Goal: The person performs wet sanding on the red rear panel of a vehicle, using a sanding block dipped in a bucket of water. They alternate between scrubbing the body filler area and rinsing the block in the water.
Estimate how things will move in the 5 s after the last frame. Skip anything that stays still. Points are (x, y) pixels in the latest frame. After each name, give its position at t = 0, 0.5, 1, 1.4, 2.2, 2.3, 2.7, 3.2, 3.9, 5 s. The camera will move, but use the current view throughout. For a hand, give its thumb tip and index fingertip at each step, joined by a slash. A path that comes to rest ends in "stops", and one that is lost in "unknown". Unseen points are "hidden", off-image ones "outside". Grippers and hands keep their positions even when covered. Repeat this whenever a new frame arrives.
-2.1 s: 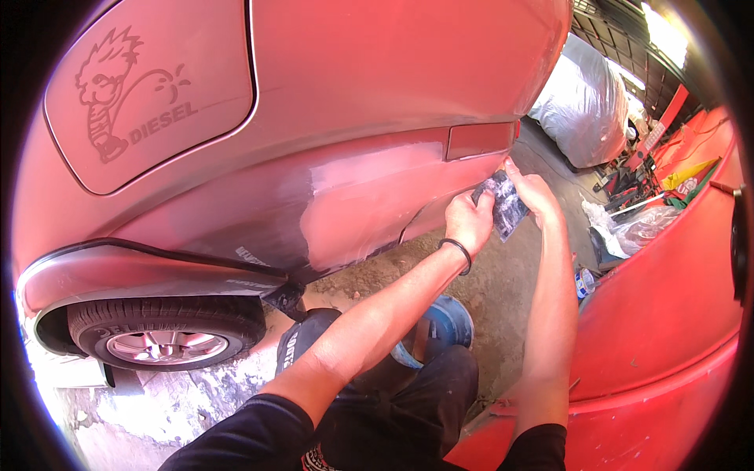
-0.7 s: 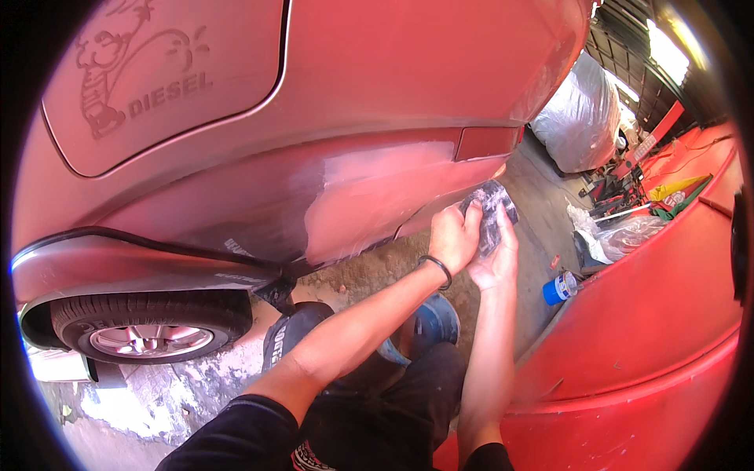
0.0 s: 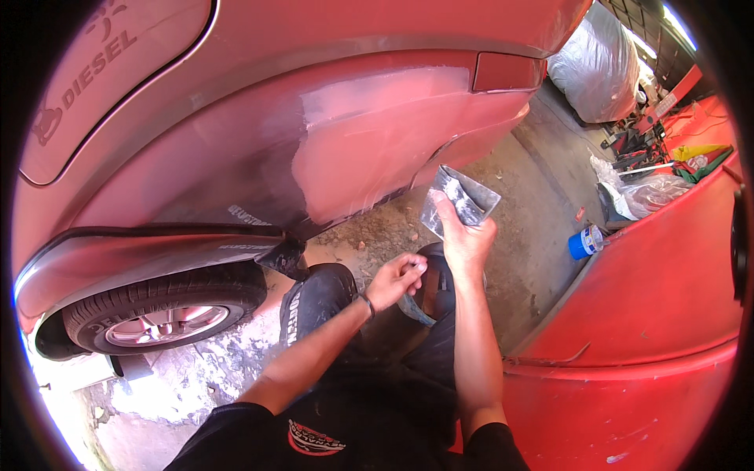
worn folded sandpaper sheet: (457, 205) (500, 166) (522, 145) (522, 151) (536, 134) (538, 135) (525, 144) (531, 140) (537, 135) (516, 150)
left hand: (420, 265)/(424, 266) (402, 294)/(403, 299) (409, 305)/(406, 307) (418, 308)/(416, 311) (408, 307)/(405, 308) (410, 307)/(408, 308) (413, 309)/(410, 310) (514, 138)/(511, 170) (527, 129)/(526, 152) (487, 147)/(488, 177)
right hand: (442, 199)/(446, 193) (505, 155)/(499, 148) (525, 133)/(524, 134) (516, 135)/(516, 138) (529, 122)/(533, 126) (529, 124)/(533, 128) (523, 129)/(523, 132) (522, 124)/(522, 128) (537, 126)/(534, 128) (507, 144)/(508, 140)

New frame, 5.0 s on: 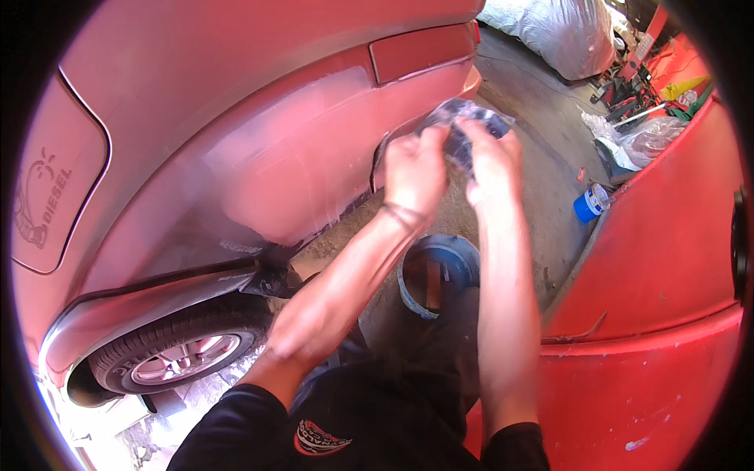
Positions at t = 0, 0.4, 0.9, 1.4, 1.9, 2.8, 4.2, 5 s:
worn folded sandpaper sheet: (467, 127) (474, 150) (482, 124) (427, 164) (490, 113) (428, 164) (432, 241) (476, 125)
left hand: (433, 132)/(440, 163) (451, 138)/(439, 175) (459, 110)/(454, 133) (408, 159)/(410, 188) (471, 107)/(472, 134) (410, 162)/(426, 188) (410, 241)/(419, 252) (457, 116)/(462, 145)
right hand: (456, 124)/(458, 119) (497, 123)/(479, 118) (482, 102)/(475, 101) (433, 136)/(425, 134) (490, 97)/(482, 96) (436, 140)/(427, 138) (433, 241)/(424, 233) (469, 110)/(461, 112)

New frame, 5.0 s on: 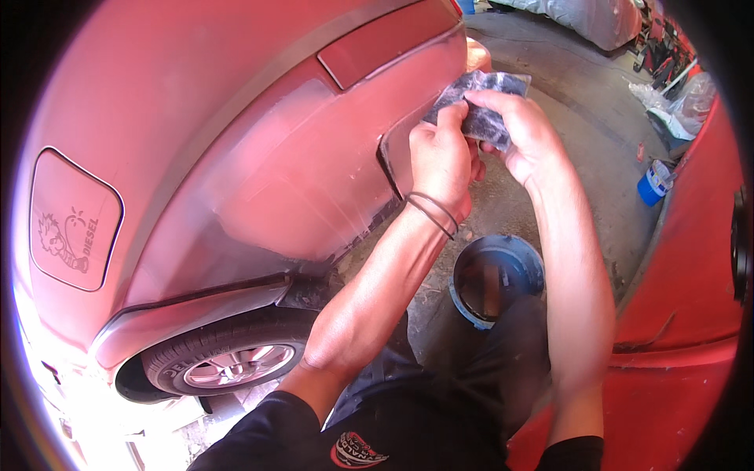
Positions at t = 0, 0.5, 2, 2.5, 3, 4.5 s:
worn folded sandpaper sheet: (483, 106) (474, 113) (508, 90) (502, 84) (512, 70) (507, 67)
left hand: (457, 101)/(470, 132) (442, 113)/(465, 141) (327, 219)/(337, 218) (162, 218)/(175, 217) (218, 244)/(216, 227) (239, 240)/(232, 225)
right hand: (472, 91)/(467, 96) (462, 104)/(461, 100) (480, 78)/(466, 103) (481, 78)/(475, 94) (495, 74)/(491, 86) (478, 64)/(470, 76)

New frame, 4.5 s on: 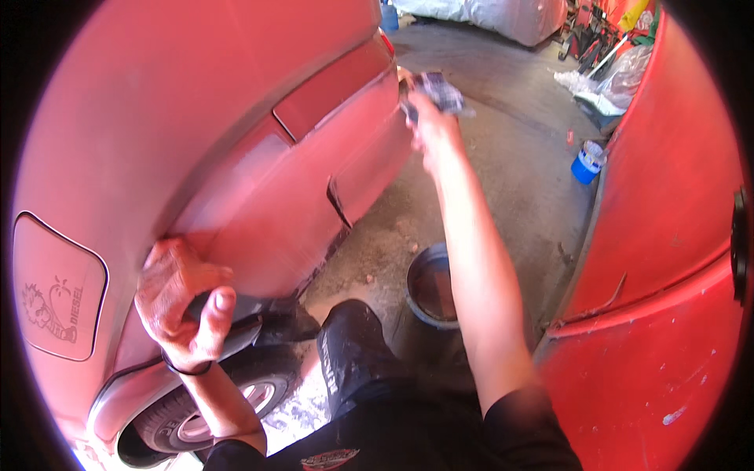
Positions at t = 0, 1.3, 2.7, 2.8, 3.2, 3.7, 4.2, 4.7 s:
worn folded sandpaper sheet: (435, 94) (431, 121) (445, 120) (457, 117) (449, 108) (426, 142) (453, 107) (432, 106)
left hand: (234, 289)/(220, 276) (223, 294)/(215, 285) (212, 307)/(211, 303) (216, 312)/(214, 308) (220, 316)/(219, 308) stops
right hand: (408, 95)/(402, 107) (404, 114)/(390, 128) (424, 111)/(430, 112) (433, 108)/(439, 111) (420, 105)/(420, 109) (399, 128)/(402, 127) (422, 105)/(423, 111) (406, 105)/(406, 110)

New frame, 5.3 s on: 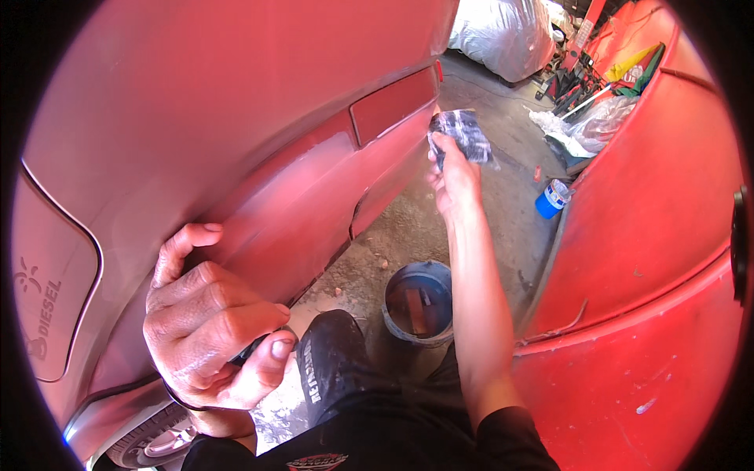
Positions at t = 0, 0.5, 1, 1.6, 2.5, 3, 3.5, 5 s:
worn folded sandpaper sheet: (461, 135) (468, 121) (464, 117) (447, 134) (417, 203) (441, 244) (447, 281) (362, 283)
flat gray metal spreader plate: hidden hidden hidden hidden hidden (437, 229) (444, 251) (411, 267)
left hand: (294, 337)/(269, 322) (281, 333)/(256, 321) (236, 351)/(221, 322) (210, 350)/(214, 314) (265, 301)/(271, 292) (236, 324)/(244, 314) (398, 310)/(389, 293) (363, 282)/(368, 275)
right hand: (435, 131)/(434, 136) (435, 122)/(433, 129) (434, 119)/(430, 127) (416, 129)/(410, 136) (388, 180)/(376, 186) (422, 242)/(416, 241) (427, 287)/(430, 276) (405, 278)/(396, 276)

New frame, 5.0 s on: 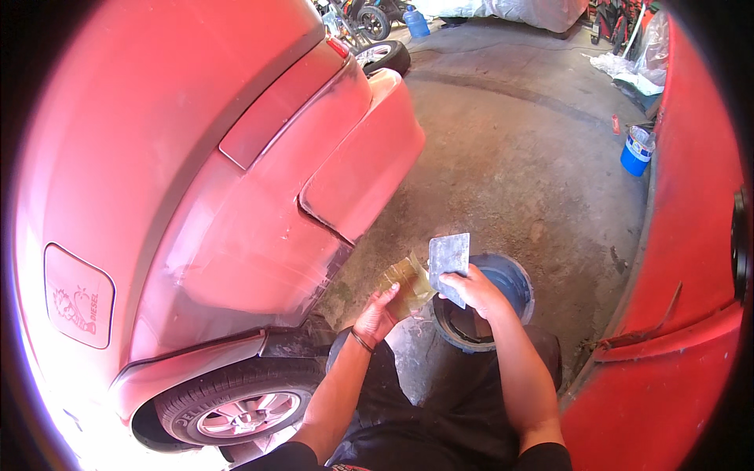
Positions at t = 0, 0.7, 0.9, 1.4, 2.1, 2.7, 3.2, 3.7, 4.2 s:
worn folded sandpaper sheet: (406, 286) (418, 272) (423, 257) (374, 263) (350, 302) stops
flat gray metal spreader plate: (449, 264) (469, 253) (457, 267) (545, 251) (566, 280) (505, 261) (478, 260) (462, 262) (465, 272)
dark wet sandpaper piece: hidden hidden hidden hidden hidden (461, 263) (452, 288) (430, 278) (427, 268)
left hand: (394, 286)/(407, 277) (404, 266)/(422, 266) (407, 253)/(433, 256) (377, 275)/(373, 266) (493, 307)/(492, 299) (459, 279)/(462, 260) (462, 300)/(447, 271) (416, 270)/(433, 267) (428, 270)/(433, 263)
right hand: (441, 277)/(433, 275) (462, 262)/(448, 249) (455, 275)/(440, 266) (536, 249)/(525, 239) (557, 278)/(549, 266) (509, 254)/(499, 250) (476, 253)/(470, 253) (461, 259)/(456, 257) (464, 273)/(459, 270)

